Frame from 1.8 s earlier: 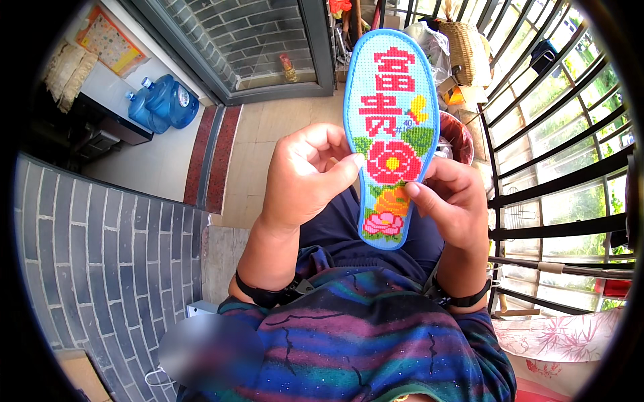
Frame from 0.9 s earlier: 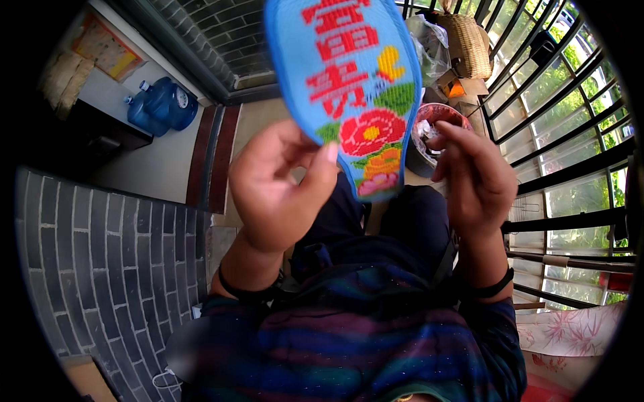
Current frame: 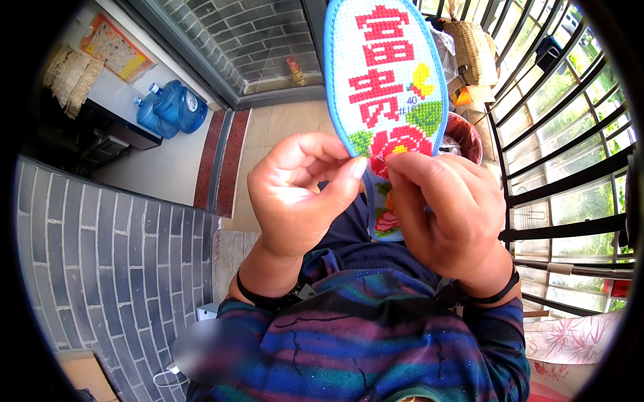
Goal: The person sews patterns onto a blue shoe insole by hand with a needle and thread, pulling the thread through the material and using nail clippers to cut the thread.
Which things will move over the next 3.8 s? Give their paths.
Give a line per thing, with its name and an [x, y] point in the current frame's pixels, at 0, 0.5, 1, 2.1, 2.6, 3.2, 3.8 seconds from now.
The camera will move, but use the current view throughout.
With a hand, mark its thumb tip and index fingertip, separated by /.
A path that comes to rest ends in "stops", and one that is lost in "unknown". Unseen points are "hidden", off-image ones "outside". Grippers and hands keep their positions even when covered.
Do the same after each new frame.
blue-edged embroidered shoe insole: [388, 111] [437, 134] [443, 146] [430, 159] [428, 165] [412, 211] [395, 205]
green embroidery thread: hidden hidden hidden hidden hidden [414, 173] [367, 157]
left hand: [359, 163]/[349, 146] [369, 165]/[367, 156] [414, 186]/[412, 168] [381, 172]/[387, 155] [385, 172]/[391, 164] [381, 227]/[388, 219] [365, 218]/[356, 218]
right hand: [399, 175]/[398, 164] [396, 179]/[394, 170] [397, 182]/[394, 151] [404, 175]/[409, 139] [403, 175]/[413, 139] [426, 177]/[432, 143] [432, 173]/[428, 164]

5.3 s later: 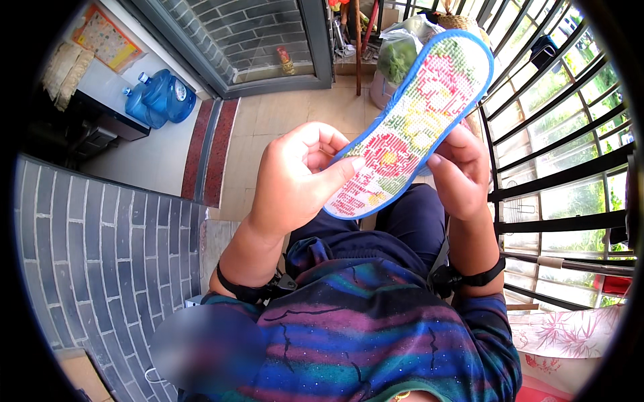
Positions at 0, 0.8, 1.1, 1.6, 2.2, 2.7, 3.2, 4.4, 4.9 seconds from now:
blue-edged embroidered shoe insole: [408, 131] [407, 146] [401, 140] [393, 138] [414, 133] [382, 147] [371, 150] [325, 133] [330, 127]
left hand: [362, 160]/[351, 148] [365, 165]/[366, 156] [359, 155]/[362, 149] [369, 155]/[364, 144] [359, 127]/[333, 80] [396, 168]/[379, 106] [384, 173]/[392, 145] [343, 155]/[347, 134] [347, 159]/[351, 136]
right hand: [428, 155]/[416, 124] [451, 138]/[426, 112] [456, 128]/[430, 98] [379, 171]/[378, 146] [399, 168]/[390, 153] [406, 160]/[401, 148] [396, 164]/[393, 152] [388, 170]/[388, 160] [391, 172]/[388, 163]

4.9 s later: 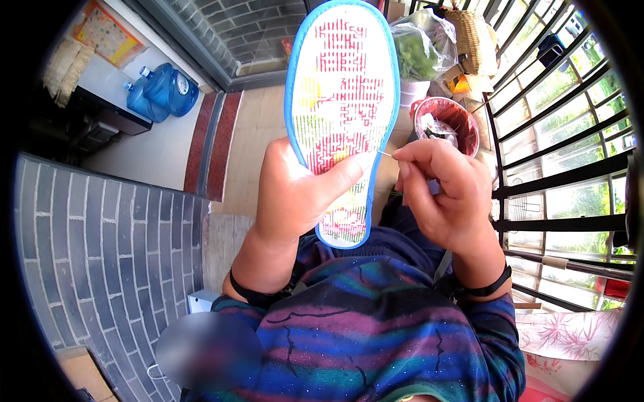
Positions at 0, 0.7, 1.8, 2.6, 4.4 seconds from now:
blue-edged embroidered shoe insole: [342, 121] [353, 130] [361, 92] [345, 109] [351, 135]
sewing needle: [385, 154] [389, 158] [377, 121] [374, 121] hidden
left hand: [360, 155]/[364, 130] [371, 158]/[376, 125] [376, 131]/[373, 108] [362, 131]/[363, 113] [357, 156]/[360, 128]
right hand: [405, 169]/[403, 160] [402, 166]/[402, 162] [380, 132]/[391, 125] [384, 132]/[392, 124] unknown

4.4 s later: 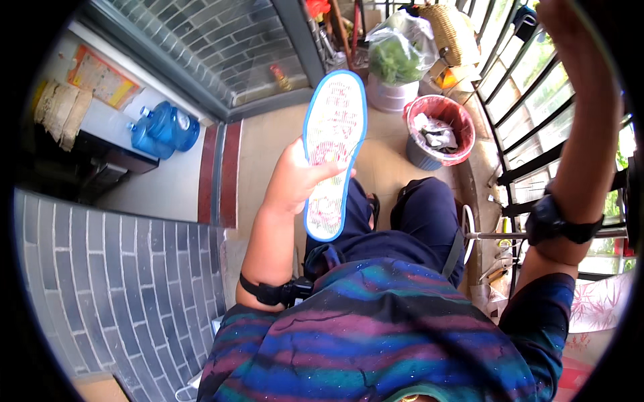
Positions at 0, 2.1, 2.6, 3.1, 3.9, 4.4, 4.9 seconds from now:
blue-edged embroidered shoe insole: [333, 149] [304, 143] [291, 149] [313, 139] [318, 86] [333, 116] [327, 125]
green embroidery thread: hidden hidden hidden hidden [362, 147] [376, 159] [366, 174]
left hand: [341, 166]/[341, 140] [305, 145]/[290, 133] [297, 151]/[286, 136] [316, 147]/[308, 118] [335, 146]/[321, 102] [351, 146]/[323, 109] [351, 146]/[329, 115]

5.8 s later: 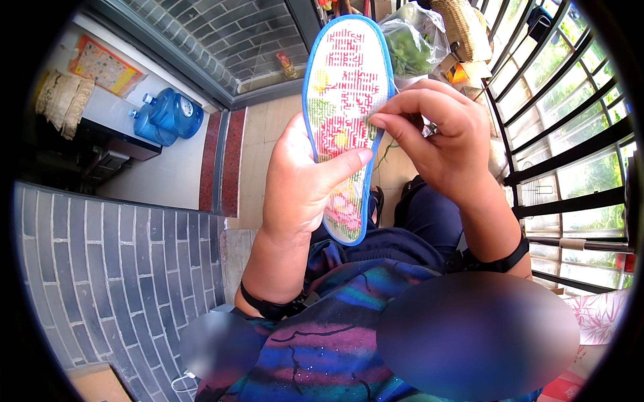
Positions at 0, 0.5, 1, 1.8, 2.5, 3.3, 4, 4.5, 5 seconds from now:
blue-edged embroidered shoe insole: [346, 125] [334, 117] [326, 111] [319, 112] [321, 111] [335, 112] [328, 99] [328, 109] [329, 107]
sewing needle: hidden [396, 79] [372, 138] [366, 135] [365, 138] [367, 143] [380, 128] [365, 143] [366, 145]
green embroidery thread: [386, 151] [389, 141] [384, 153] [373, 150] [372, 150] [379, 164] [376, 153] [377, 165] [379, 166]
left hand: [368, 146]/[350, 106] [362, 133]/[343, 98] [353, 133]/[331, 93] [348, 134]/[328, 95] [348, 137]/[331, 99] [356, 146]/[344, 99] [357, 134]/[328, 92] [355, 146]/[336, 96] [355, 148]/[337, 97]
right hand: [380, 119]/[391, 113] [403, 108]/[385, 91] [397, 136]/[395, 128] [393, 144]/[387, 137] [393, 150]/[387, 143] [391, 149]/[385, 141] [396, 140]/[399, 135] [390, 151]/[381, 140] [394, 154]/[382, 145]

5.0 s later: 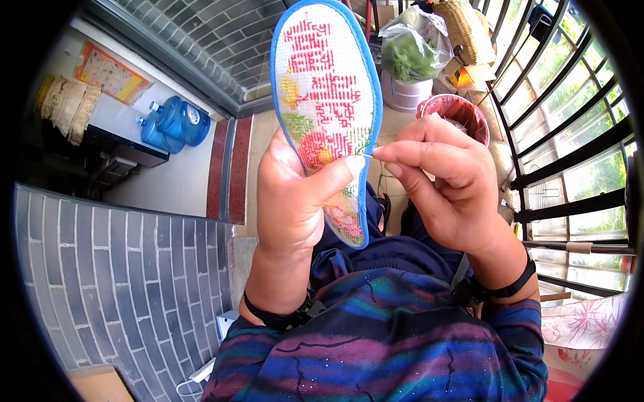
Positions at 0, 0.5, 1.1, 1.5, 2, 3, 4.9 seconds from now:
blue-edged embroidered shoe insole: [330, 119] [330, 120] [333, 121] [333, 119] [334, 118] [329, 105] [261, 110]
sewing needle: [367, 156] [367, 158] [370, 161] [371, 163] [372, 163] [361, 130] hidden
green embroidery thread: [380, 177] [379, 179] [380, 180] [381, 181] [384, 181] [362, 134] [318, 141]
left hand: [356, 159]/[337, 108] [356, 165]/[339, 111] [357, 168]/[342, 109] [359, 172]/[340, 110] [359, 170]/[343, 109] [360, 130]/[334, 100] [276, 115]/[260, 91]
right hand: [395, 164]/[383, 156] [399, 168]/[382, 160] [395, 167]/[387, 160] [397, 173]/[386, 164] [400, 169]/[389, 162] [382, 147]/[383, 135] unknown

